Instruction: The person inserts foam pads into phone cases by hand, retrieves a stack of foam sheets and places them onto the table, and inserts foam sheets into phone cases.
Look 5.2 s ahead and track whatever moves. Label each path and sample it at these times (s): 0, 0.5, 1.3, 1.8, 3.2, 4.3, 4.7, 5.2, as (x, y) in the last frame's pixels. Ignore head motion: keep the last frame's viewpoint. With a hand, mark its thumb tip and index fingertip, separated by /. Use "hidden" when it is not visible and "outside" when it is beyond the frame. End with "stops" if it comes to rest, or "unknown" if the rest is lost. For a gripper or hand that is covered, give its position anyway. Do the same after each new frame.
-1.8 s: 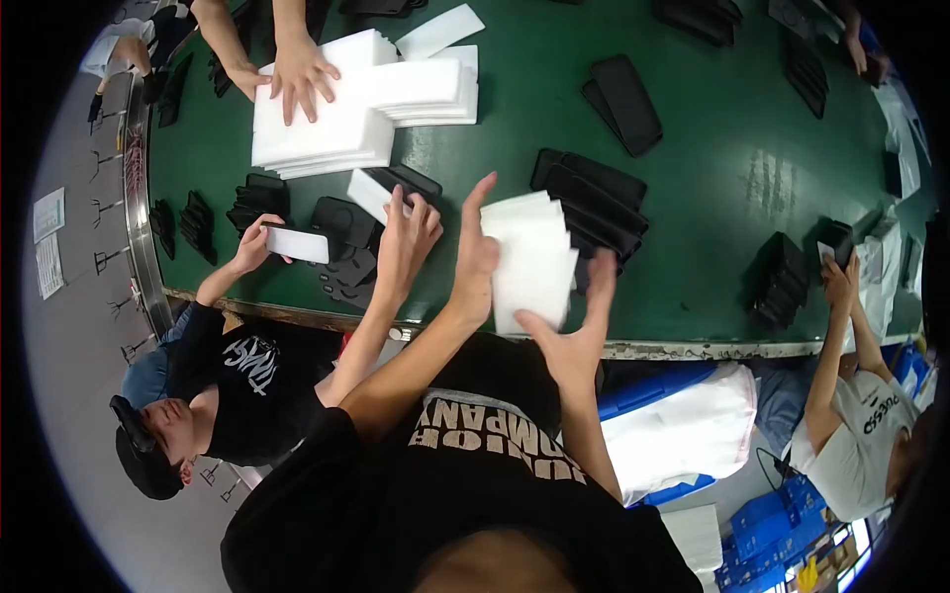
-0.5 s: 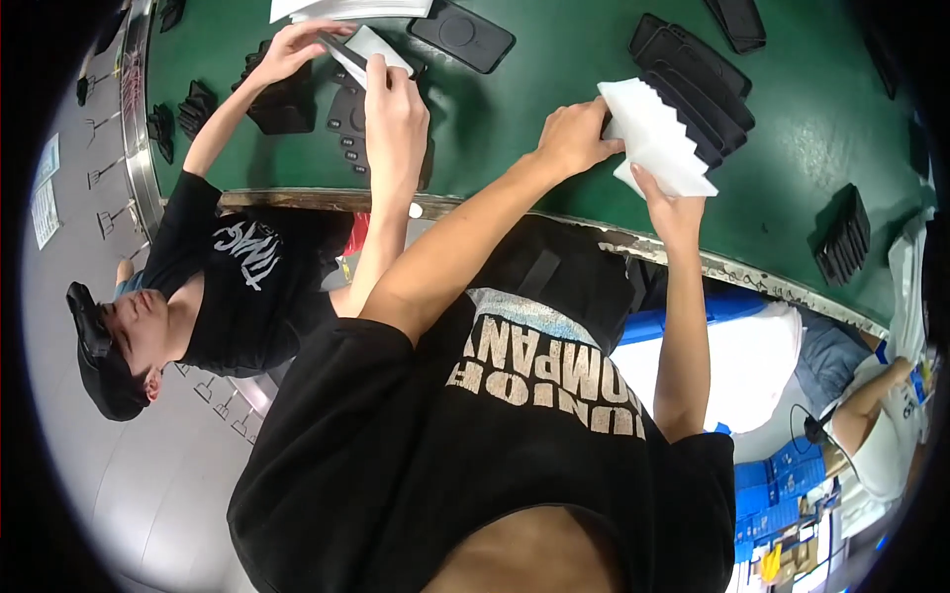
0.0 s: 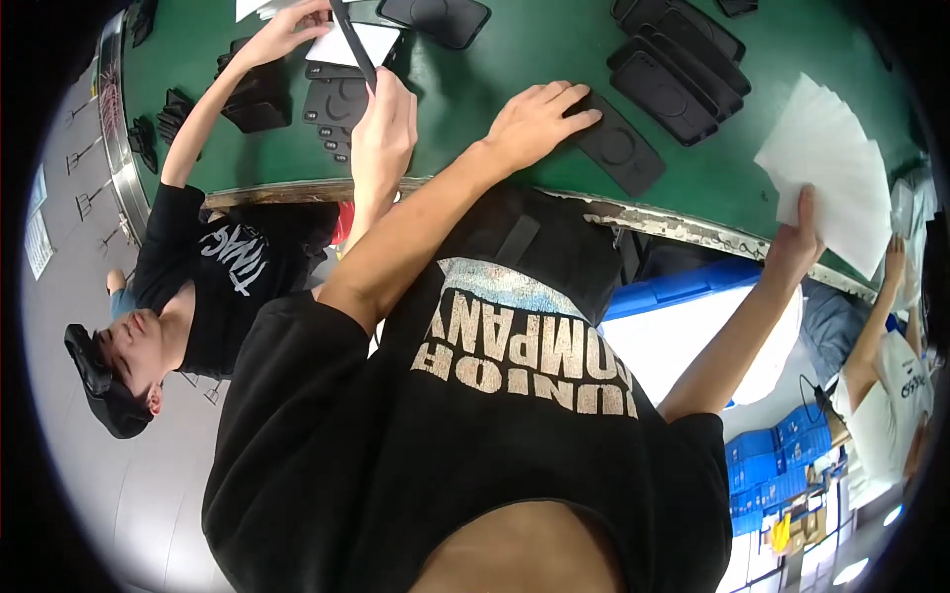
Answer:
first bunch of white foam sheets: (828, 170) (772, 144) (737, 115) (793, 134) (795, 97) (793, 58) (748, 42) (826, 73)
black phone case: (616, 144) (631, 144) (668, 170) stops
black phone case: (662, 98) (662, 98) (659, 81) (673, 125) (703, 159) stops
black phone case: hidden hidden hidden hidden (706, 98) (724, 114) stops
black phone case: hidden hidden hidden hidden (705, 68) (716, 63) (726, 109) (726, 109)
black phone case: hidden hidden hidden hidden hidden (709, 17) (721, 76) (721, 90)
left hand: (580, 126)/(594, 106) (611, 187)/(634, 156) (628, 92)/(618, 71) (628, 85)/(623, 68) (659, 57)/(657, 32) (658, 48)/(654, 31) (688, 46)/(673, 30) (667, 61)/(661, 51)
right hand: (805, 194)/(807, 182) (751, 176)/(767, 161) (729, 145)/(754, 130) (782, 160)/(798, 147) (793, 128)/(807, 121) (769, 69)/(777, 71) (763, 64)/(771, 64) (815, 98)/(808, 90)

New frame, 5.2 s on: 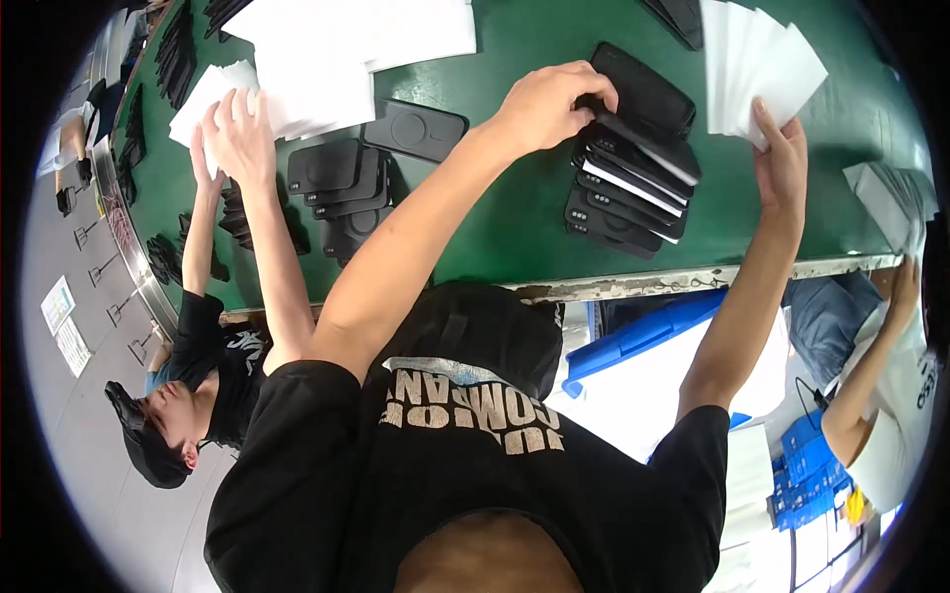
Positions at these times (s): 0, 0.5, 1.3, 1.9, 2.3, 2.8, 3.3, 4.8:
first bunch of white foam sheets: (757, 70) (644, 60) (651, 85) (774, 48) (688, 15) (725, 34) (686, 51) hidden
black phone case: (646, 86) (617, 103) (655, 142) (650, 136) (651, 145) (651, 145) (651, 145) hidden
black phone case: (681, 18) (681, 18) (681, 18) (681, 18) outside (650, 106) (646, 99) hidden
left hand: (606, 121)/(600, 113) (595, 95)/(588, 91) (593, 99)/(595, 94) (591, 100)/(615, 97) outside (617, 45)/(627, 41) (649, 29)/(633, 22) (396, 110)/(376, 76)
right hand: (752, 102)/(746, 96) (657, 88)/(673, 83) (674, 100)/(687, 90) (778, 70)/(779, 68) (697, 26)/(713, 35) (739, 47)/(751, 55) (704, 56)/(714, 52) (486, 55)/(520, 65)

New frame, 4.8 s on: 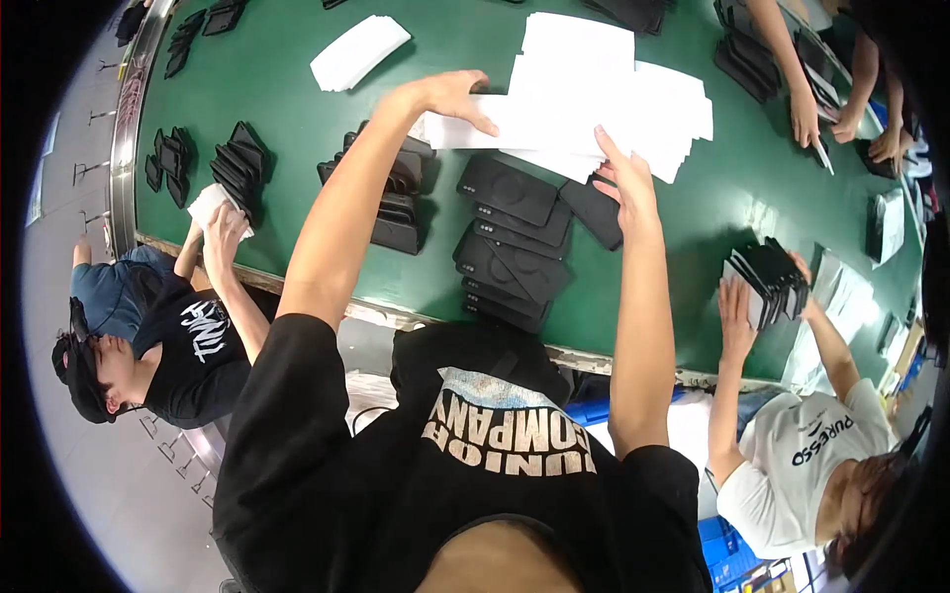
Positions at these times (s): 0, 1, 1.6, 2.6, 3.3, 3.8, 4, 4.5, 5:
second bunch of white foam sheets: (472, 122) (377, 67) (476, 81) (676, 318) (695, 232) (692, 166) (775, 218) (694, 247) (499, 223)
large stack of white foam sheets: (576, 89) (576, 89) (576, 89) (514, 50) (325, 68) (325, 68) (325, 68) (325, 68) hidden
black phone case with ring: (595, 212) (595, 212) (595, 212) (595, 212) (595, 212) (619, 175) (584, 128) (534, 208) hidden
left hand: (487, 130)/(478, 89) (376, 60)/(370, 53) (485, 97)/(447, 51) (499, 69)/(481, 72) (560, 167)/(563, 153) (597, 157)/(586, 141) (552, 127)/(556, 118) (534, 210)/(535, 193) (468, 238)/(460, 222)
right hand: (596, 135)/(602, 152) (617, 129)/(652, 99) (557, 153)/(608, 120) (639, 328)/(679, 332) (689, 269)/(697, 255) (681, 186)/(691, 180) (765, 244)/(762, 224) (675, 279)/(691, 264) (505, 247)/(519, 213)

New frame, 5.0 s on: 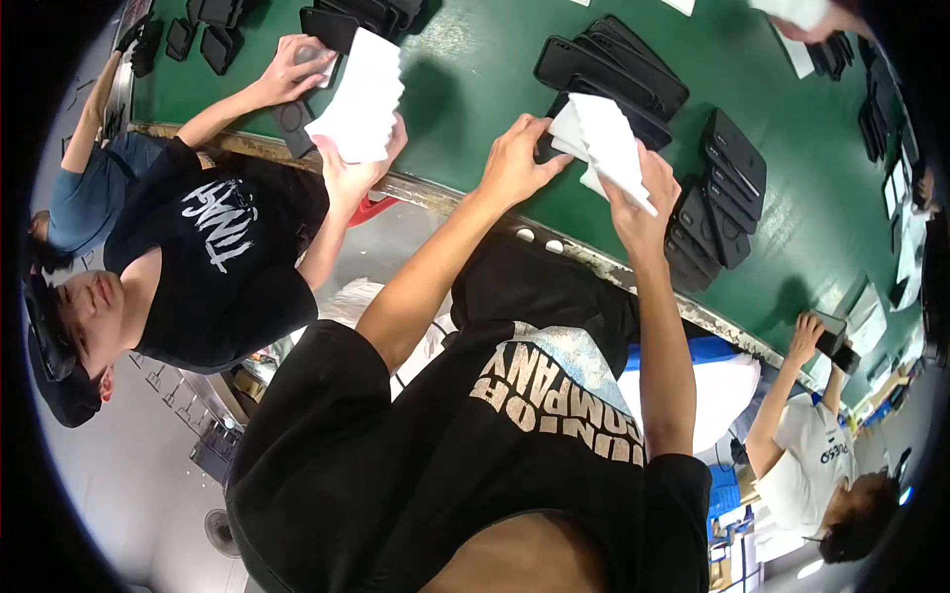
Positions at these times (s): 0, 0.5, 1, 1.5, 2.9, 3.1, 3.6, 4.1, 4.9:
second bunch of white foam sheets: (609, 145) (738, 169) (657, 110) (678, 118) (649, 103) (740, 131) (777, 184) (723, 134) (725, 133)
black phone case: (555, 136) (570, 168) (614, 216) stops
black phone case: hidden (607, 120) (592, 109) (631, 204) stops
black phone case: hidden hidden hidden (599, 103) (628, 183) stops
black phone case: hidden hidden hidden hidden (610, 120) (633, 125) (645, 126) (625, 147) (629, 178)
left hand: (560, 151)/(553, 132) (544, 139)/(547, 121) (587, 122)/(583, 100) (601, 118)/(599, 93) (629, 133)/(596, 122) (629, 119)/(596, 116) (623, 109)/(597, 109) (588, 113)/(593, 99) (623, 118)/(614, 105)
right hand: (608, 171)/(636, 143) (712, 201)/(734, 186) (630, 140)/(659, 125) (685, 147)/(708, 120) (652, 132)/(674, 112) (716, 140)/(724, 140) (752, 201)/(770, 203) (723, 160)/(735, 152) (731, 161)/(740, 159)

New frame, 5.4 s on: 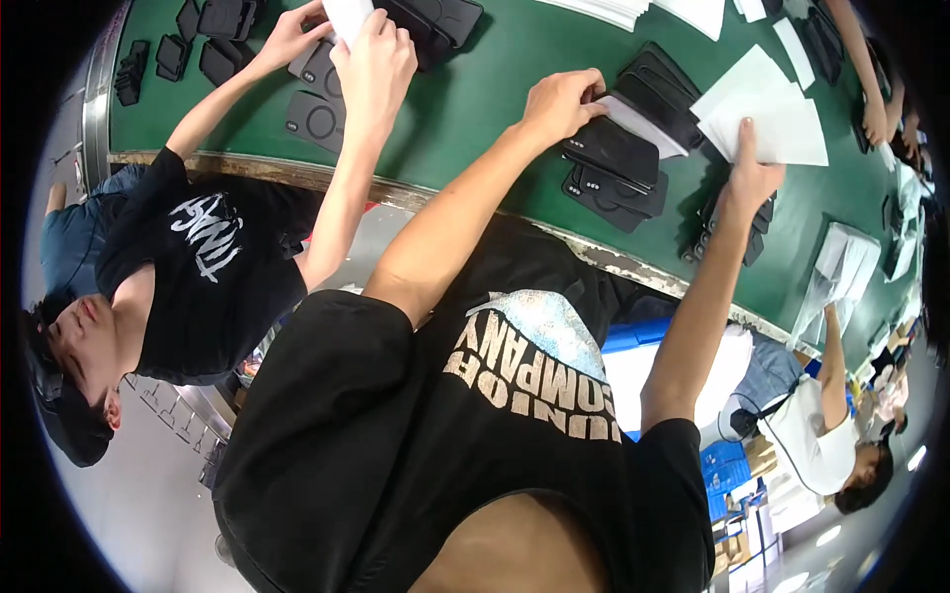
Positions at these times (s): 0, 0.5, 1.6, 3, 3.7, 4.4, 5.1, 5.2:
second bunch of white foam sheets: (763, 111) (656, 94) (780, 94) (739, 76) (771, 103) (728, 207) (661, 240) (657, 242)
black phone case: (656, 96) (625, 93) (671, 111) (653, 129) (643, 125) hidden hidden hidden
black phone case: hidden hidden (689, 77) (689, 77) (671, 91) (653, 85) (663, 85) (650, 74)
left hand: (598, 107)/(593, 102) (609, 90)/(610, 84) (619, 97)/(602, 90) (612, 83)/(608, 71) (607, 67)/(619, 56) (677, 151)/(684, 111) (649, 151)/(687, 104) (647, 137)/(678, 83)
right hand: (749, 121)/(759, 126) (668, 108)/(686, 96) (775, 106)/(775, 101) (762, 93)/(760, 93) (783, 124)/(780, 119) (726, 233)/(722, 226) (662, 261)/(660, 262) (659, 261)/(658, 260)

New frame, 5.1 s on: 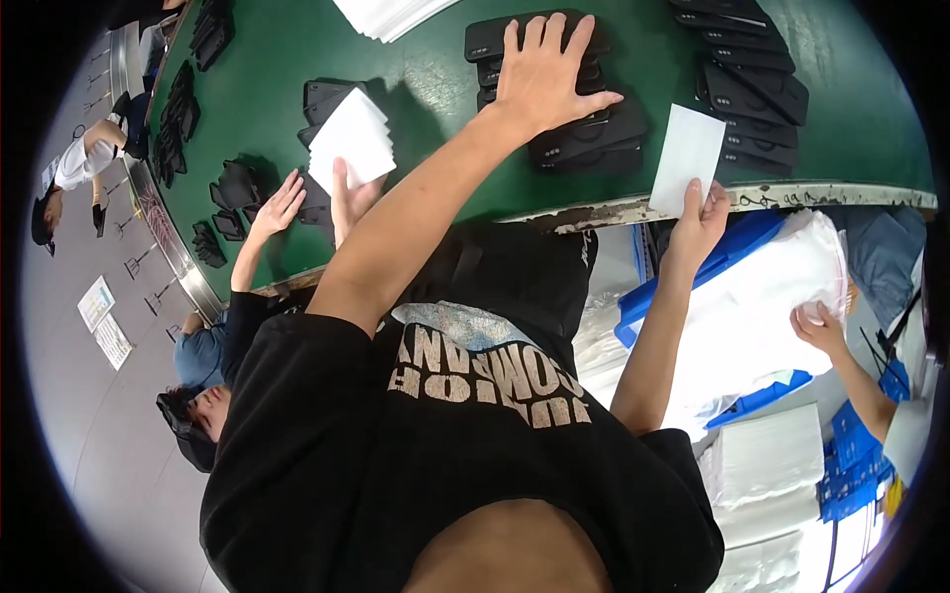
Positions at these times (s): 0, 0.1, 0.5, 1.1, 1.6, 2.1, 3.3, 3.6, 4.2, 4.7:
second bunch of white foam sheets: (687, 160) (684, 164) (691, 154) (684, 149) (697, 140) (683, 142) (709, 68) (486, 81) (430, 239) (424, 154)
left hand: (604, 85)/(589, 20) (596, 74)/(573, 8) (592, 91)/(574, 29) (598, 86)/(587, 23) (610, 98)/(607, 34) (624, 104)/(599, 36) (650, 132)/(622, 72) (484, 82)/(486, 72) (427, 237)/(425, 226) (414, 191)/(410, 181)
right hand: (696, 182)/(704, 183) (693, 183)/(701, 182) (699, 177)/(707, 174) (693, 170)/(700, 168) (706, 161)/(711, 160) (692, 167)/(682, 153) (728, 92)/(726, 89) (532, 98)/(537, 95) (460, 18)/(485, 16) (449, 152)/(447, 136)

